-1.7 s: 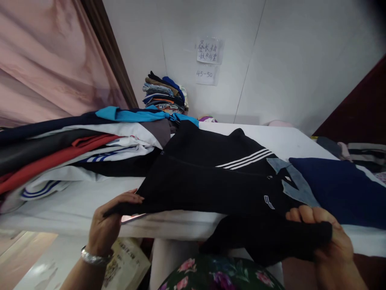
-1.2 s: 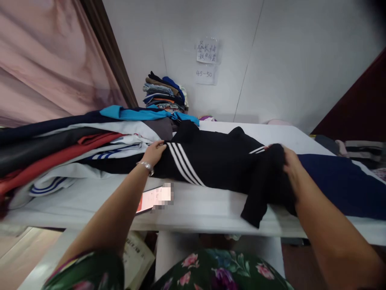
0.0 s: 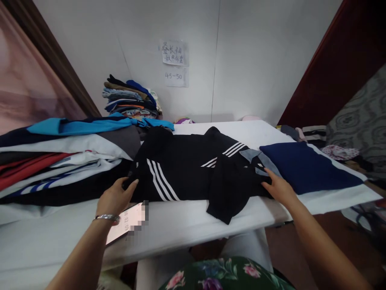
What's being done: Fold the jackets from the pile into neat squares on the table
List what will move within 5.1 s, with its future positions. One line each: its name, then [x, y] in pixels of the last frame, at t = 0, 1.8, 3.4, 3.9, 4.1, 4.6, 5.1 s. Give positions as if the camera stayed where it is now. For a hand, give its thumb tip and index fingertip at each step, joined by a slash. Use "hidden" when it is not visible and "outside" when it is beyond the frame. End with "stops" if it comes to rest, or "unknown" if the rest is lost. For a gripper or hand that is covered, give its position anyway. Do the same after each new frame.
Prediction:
black collared top with white stripes: [196, 168] [196, 171] [197, 168] [197, 168] [195, 166] [198, 180] [198, 180]
left hand: [138, 181]/[130, 180] [132, 183]/[132, 185] [143, 166]/[143, 169] unknown
right hand: [262, 182]/[261, 170] [275, 178]/[274, 183] [259, 159]/[260, 160] [269, 179]/[271, 169] [274, 175]/[275, 165] [271, 170]/[274, 164] [255, 149]/[257, 149]

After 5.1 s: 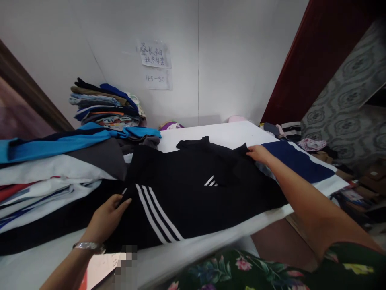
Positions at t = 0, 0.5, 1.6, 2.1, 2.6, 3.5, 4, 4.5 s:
black collared top with white stripes: [193, 192] [192, 191] [200, 188] [204, 190] [202, 189] [205, 188] [204, 188] [207, 189]
left hand: [133, 200]/[129, 203] [128, 200]/[125, 195] [185, 178]/[182, 175] [215, 166]/[211, 161] [209, 169]/[204, 164] [163, 190]/[162, 183] [157, 206]/[153, 194] [189, 172]/[187, 165]
right hand: [245, 153]/[247, 153] [241, 133]/[243, 128] [277, 188]/[276, 181] [279, 200]/[278, 196] [271, 193]/[268, 178] [258, 197]/[256, 186] [243, 198]/[240, 186] [243, 187]/[242, 176]

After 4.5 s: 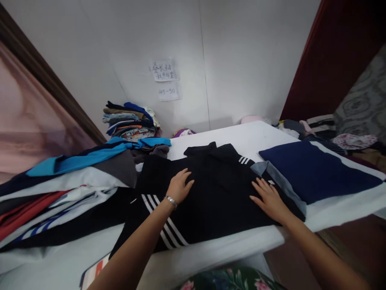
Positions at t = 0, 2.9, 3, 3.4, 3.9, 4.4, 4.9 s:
black collared top with white stripes: [211, 197] [199, 196] [198, 195] [197, 196] [198, 195] [198, 198] [199, 202]
left hand: [192, 180]/[191, 173] [147, 212]/[140, 203] unknown
right hand: [251, 196]/[251, 183] [289, 204]/[279, 195] [290, 204]/[281, 195] [292, 202]/[288, 197] [255, 203]/[251, 188] [242, 206]/[239, 190] [218, 213]/[213, 197]

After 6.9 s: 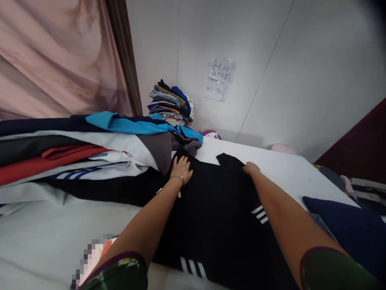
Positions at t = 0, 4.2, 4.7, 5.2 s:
black collared top with white stripes: [220, 213] [238, 238] [220, 223] [231, 229]
right hand: [241, 166]/[244, 166] [306, 248]/[294, 238] [291, 196]/[280, 187] [305, 208]/[293, 202]

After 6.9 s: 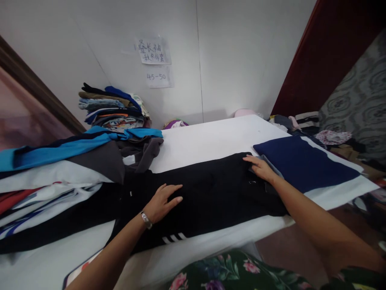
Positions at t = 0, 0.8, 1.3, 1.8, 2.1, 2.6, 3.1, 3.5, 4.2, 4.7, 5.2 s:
black collared top with white stripes: [202, 197] [199, 198] [199, 198] [199, 198] [200, 197] [201, 199] [204, 197] [202, 198] [208, 199] [200, 201] [197, 205]
left hand: [179, 196]/[181, 185] [151, 176]/[146, 172] [152, 181]/[145, 180] [151, 174]/[145, 175] [164, 177]/[162, 173] [198, 195]/[200, 196] [199, 185]/[198, 177] [197, 186]/[193, 175] [199, 188]/[190, 173] [179, 190]/[168, 181] [160, 191]/[156, 183]
right hand: [253, 167]/[242, 159] [247, 161]/[242, 156] [246, 154]/[243, 151] [243, 154]/[241, 151] [243, 155]/[240, 152] [245, 153]/[242, 150] [240, 153]/[237, 149] [229, 165]/[228, 158] [207, 188]/[204, 175] [208, 188]/[207, 177] [204, 195]/[202, 182]

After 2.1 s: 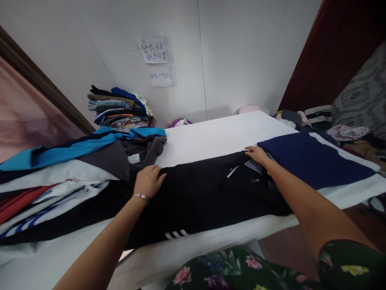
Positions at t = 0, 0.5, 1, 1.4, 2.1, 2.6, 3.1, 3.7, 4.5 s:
black collared top with white stripes: [202, 195] [204, 197] [206, 195] [204, 196] [210, 197] [203, 199] [200, 203] [200, 201] [195, 200]
left hand: [166, 176]/[164, 171] [200, 193]/[202, 194] [201, 184]/[199, 175] [199, 185]/[195, 173] [201, 186]/[192, 171] [182, 188]/[171, 179] [163, 188]/[159, 181] [149, 196]/[134, 194] [142, 195]/[128, 189]
right hand: [246, 153]/[243, 150] [248, 151]/[245, 148] [243, 151]/[240, 147] [232, 163]/[231, 156] [209, 186]/[207, 173] [211, 187]/[209, 175] [206, 193]/[204, 180] [205, 192]/[204, 180] [210, 187]/[212, 173]

